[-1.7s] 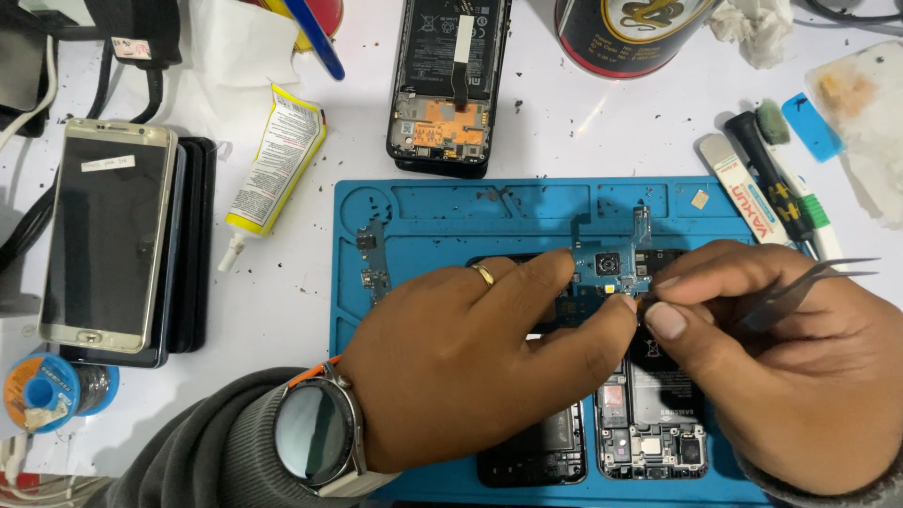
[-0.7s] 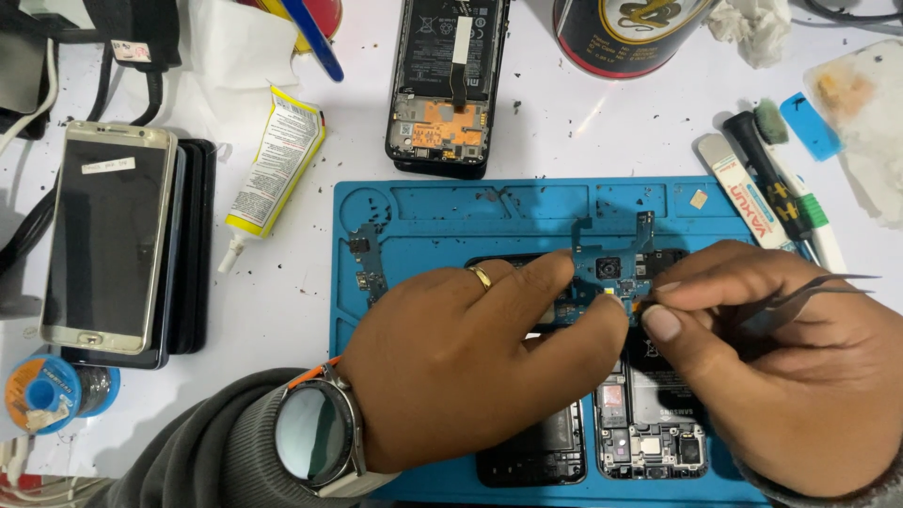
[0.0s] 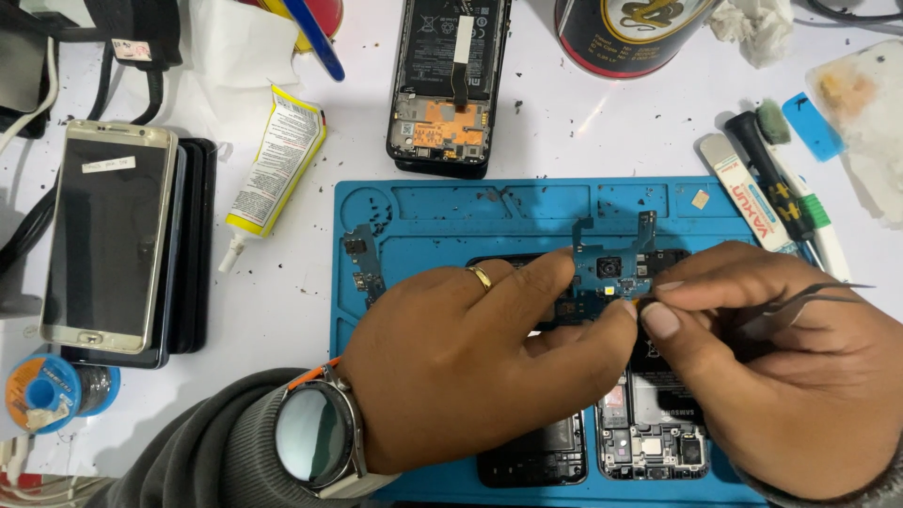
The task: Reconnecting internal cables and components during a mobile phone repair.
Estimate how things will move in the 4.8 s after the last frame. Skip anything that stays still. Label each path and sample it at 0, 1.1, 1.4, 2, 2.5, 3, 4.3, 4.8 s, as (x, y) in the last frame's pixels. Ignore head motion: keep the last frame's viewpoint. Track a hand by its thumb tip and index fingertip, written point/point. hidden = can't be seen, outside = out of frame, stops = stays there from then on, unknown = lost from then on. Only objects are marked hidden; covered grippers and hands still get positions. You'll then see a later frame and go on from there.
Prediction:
blue phone motherboard: (586, 285) (606, 288) (608, 294) (604, 292) (541, 206) (546, 211) stops
curved metal tweezers: (790, 306) (781, 296) (788, 302) (798, 273) (601, 342) (577, 361) (622, 318) (662, 252)
left hand: (577, 315)/(613, 322) (606, 338)/(632, 319) (607, 339)/(638, 322) (608, 324)/(638, 314) (528, 242)/(520, 172) (531, 249)/(529, 181) (531, 256)/(530, 183) (522, 250)/(524, 184)
right hand: (654, 307)/(671, 308) (648, 324)/(719, 272) (651, 318)/(722, 261) (654, 308)/(716, 243) (568, 341)/(563, 309) (556, 366)/(549, 319) (594, 329)/(587, 320) (639, 261)/(635, 251)

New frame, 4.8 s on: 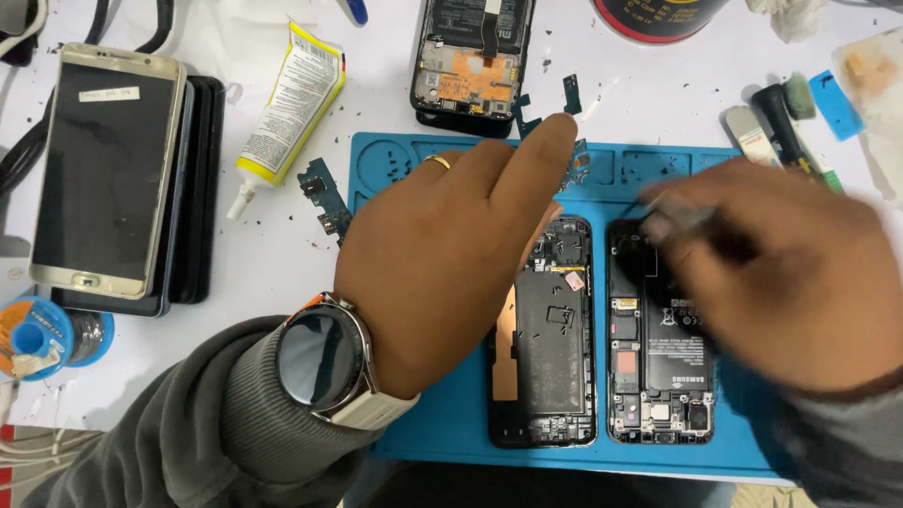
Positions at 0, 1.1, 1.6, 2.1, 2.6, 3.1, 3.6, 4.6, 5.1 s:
blue phone motherboard: (573, 167) (524, 131) (523, 131) (528, 141) (529, 141) (535, 151) (542, 184) (512, 165) (512, 165)
curved metal tweezers: (684, 216) (605, 156) (591, 281) (567, 327) (567, 334) (553, 350) (661, 212) (670, 265) (683, 240)
small black SIM tray: (560, 317) (560, 317) (560, 317) hidden hidden hidden (608, 240) (584, 260) (591, 251)
pink and white SIM card: (574, 281) (574, 281) hidden hidden hidden hidden hidden (600, 265) (607, 250)
left hand: (547, 205)/(558, 132) (507, 165)/(500, 89) (512, 168)/(503, 92) (515, 174)/(507, 100) (514, 176)/(511, 98) (521, 192)/(520, 113) (530, 224)/(512, 203) (579, 232)/(583, 272) (582, 227)/(583, 272)
right hand: (659, 226)/(657, 215) (598, 165)/(599, 143) (590, 299)/(584, 285) (588, 332)/(567, 303) (592, 346)/(569, 316) (583, 360)/(585, 326) (609, 246)/(615, 243) (612, 271)/(605, 268) (606, 264)/(617, 239)

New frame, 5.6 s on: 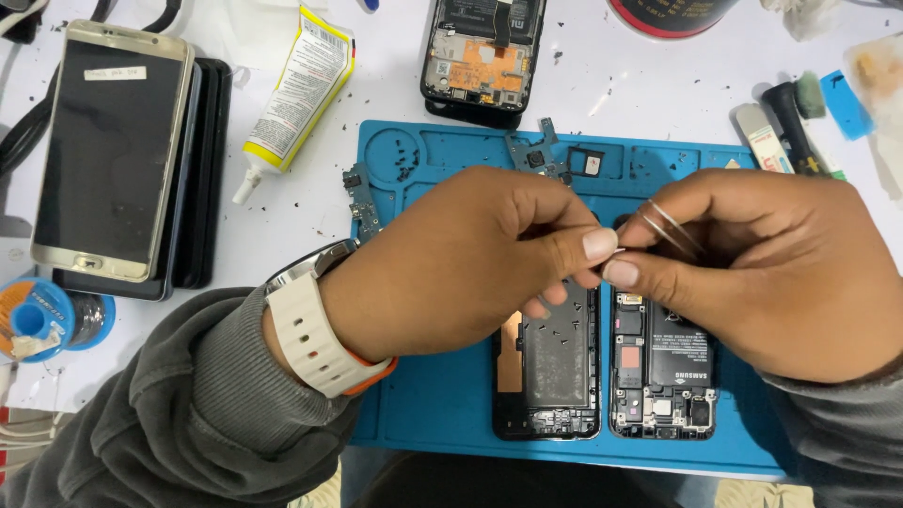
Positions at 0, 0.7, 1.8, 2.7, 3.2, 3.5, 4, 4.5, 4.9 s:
curved metal tweezers: (677, 234) (677, 146) (604, 209) (656, 176) (632, 197) (635, 199) (675, 221) (662, 229) (688, 199)
black phone housing with copper strip: (546, 339) (546, 339) (546, 339) (515, 283) (494, 305) (505, 283) (505, 309) (515, 314) (528, 280)
small black SIM tray: (611, 255) (639, 161) (601, 167) stops
pink and white SIM card: (617, 253) hidden (604, 166) stops
left hand: (611, 235)/(599, 281) (568, 177)/(574, 197) (524, 212)/(505, 217) (545, 221)/(520, 238) (526, 231)/(490, 265) (549, 249)/(513, 271) (596, 246)/(554, 256) (590, 218)/(544, 252) (587, 207)/(548, 240)
right hand: (612, 267)/(625, 244) (657, 154)/(653, 138) (610, 228)/(606, 215) (629, 188)/(636, 203) (582, 222)/(570, 143) (583, 219)/(573, 180) (635, 243)/(620, 203) (642, 244)/(622, 215) (659, 226)/(647, 178)

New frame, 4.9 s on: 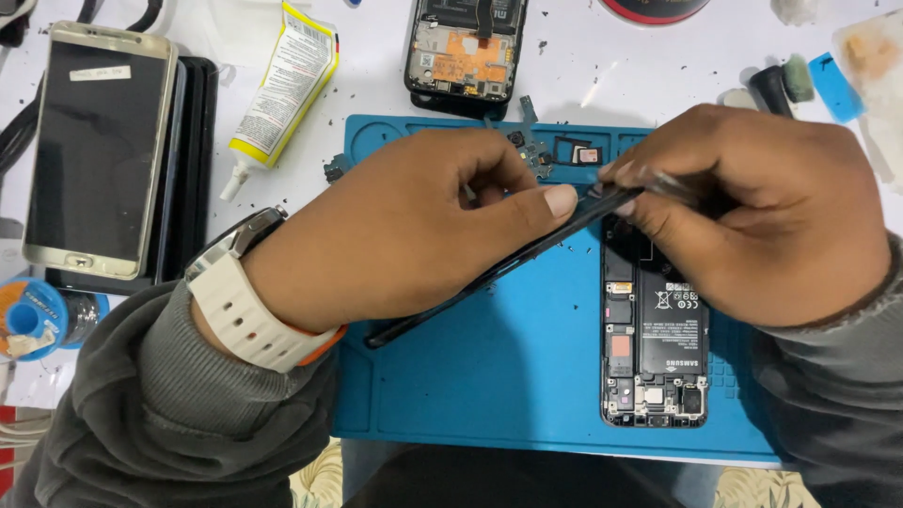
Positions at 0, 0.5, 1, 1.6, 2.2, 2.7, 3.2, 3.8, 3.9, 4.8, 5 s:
curved metal tweezers: (670, 188) (786, 55) (868, 37) (870, 37) (692, 239) (681, 231) (692, 307) (641, 319) (644, 315) (671, 299) (674, 300)
black phone housing with copper strip: (501, 268) (568, 99) (648, 34) (647, 54) (636, 75) stops
phone midframe with Samsung battery: (653, 317) (653, 317) (653, 317) (653, 317) (653, 317) (660, 325) (660, 327) (632, 333) (633, 332) (645, 340) (647, 335)
Yaxun flat metal pry tool: (739, 102) (739, 102) (739, 102) (774, 170) (761, 175) stops
left hand: (565, 196)/(530, 231) (419, 6)/(526, 39) (445, 19)/outside (513, 84)/(511, 94) (525, 117)/(507, 133) (531, 126)/(516, 140) (531, 127)/(520, 137) (525, 118)/(514, 129) (519, 110)/(507, 124) (488, 151)/(484, 151) (486, 150)/(480, 155)
right hand: (643, 215)/(629, 168) (712, 93)/(744, 66) (785, 25)/outside (802, 25)/(822, 9) (684, 340)/(660, 171) (677, 343)/(662, 184) (739, 370)/(616, 260) (709, 379)/(599, 291) (707, 374)/(608, 290) (710, 375)/(647, 257) (701, 375)/(652, 256)

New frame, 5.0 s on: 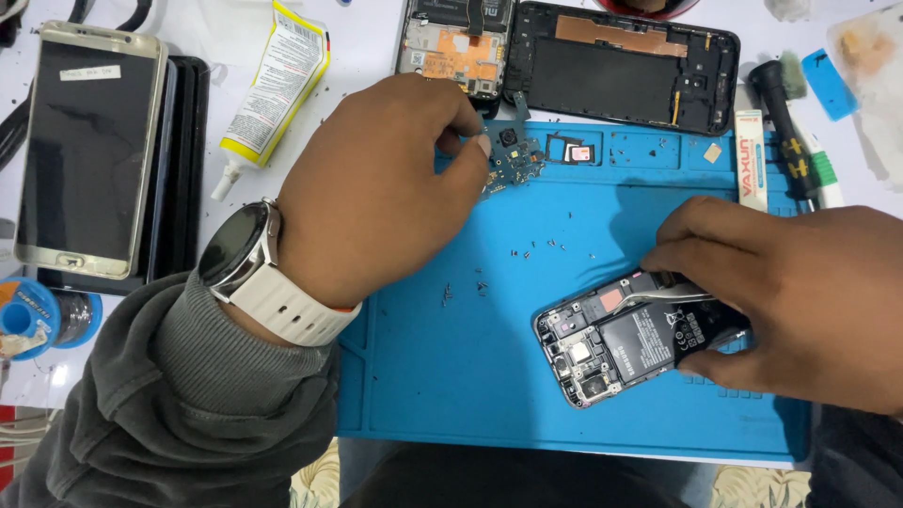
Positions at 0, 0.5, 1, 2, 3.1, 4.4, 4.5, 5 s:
blue phone motherboard: (501, 169) (471, 183) (469, 184) (471, 156) (550, 342) (747, 197) (771, 199) (731, 205)
curved metal tweezers: (669, 296) (664, 296) (692, 263) (725, 185) (682, 121) outside outside (893, 48)
phone midframe with Samsung battery: (639, 332) (638, 328) (662, 290) (666, 146) (687, 304) (515, 93) (524, 100) (597, 157)
left hand: (476, 147)/(471, 152) (494, 180)/(475, 149) (485, 203)/(468, 171) (484, 93)/(486, 95) (600, 250)/(637, 257) (433, 40)/(486, 48) (461, 67)/(497, 64) (552, 164)/(592, 129)
right hand: (695, 371)/(646, 253) (698, 372)/(652, 249) (700, 354)/(686, 212) (661, 261)/(745, 113) (651, 183)/(641, 230) (856, 74)/(824, 106) (893, 57)/(836, 105) (840, 70)/(785, 84)

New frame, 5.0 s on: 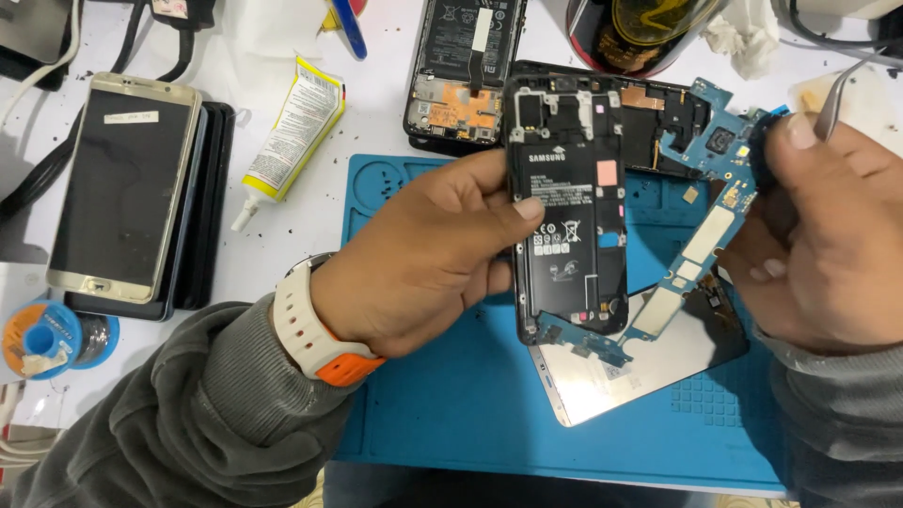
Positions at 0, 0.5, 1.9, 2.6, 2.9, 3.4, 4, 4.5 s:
blue phone motherboard: (701, 243) (662, 249) (638, 262) (616, 297) (618, 296) (618, 288) (618, 288) (599, 307)
curved metal tweezers: (830, 113) (789, 134) (752, 174) (719, 224) (721, 223) (710, 218) (704, 220) (677, 226)
phone midframe with Samsung battery: (567, 212) (584, 231) (595, 262) (570, 303) (572, 301) (574, 293) (577, 292) (559, 308)
left hand: (542, 205)/(577, 174) (558, 243)/(582, 164) (578, 276)/(611, 215) (580, 257)/(604, 217) (577, 243)/(610, 216) (573, 231)/(599, 206) (573, 241)/(605, 201) (579, 265)/(590, 233)
right hand: (787, 130)/(745, 138) (705, 165)/(707, 159) (661, 185)/(691, 180) (631, 224)/(663, 224) (632, 220)/(663, 226) (636, 221)/(652, 190) (639, 220)/(655, 176) (614, 254)/(631, 195)

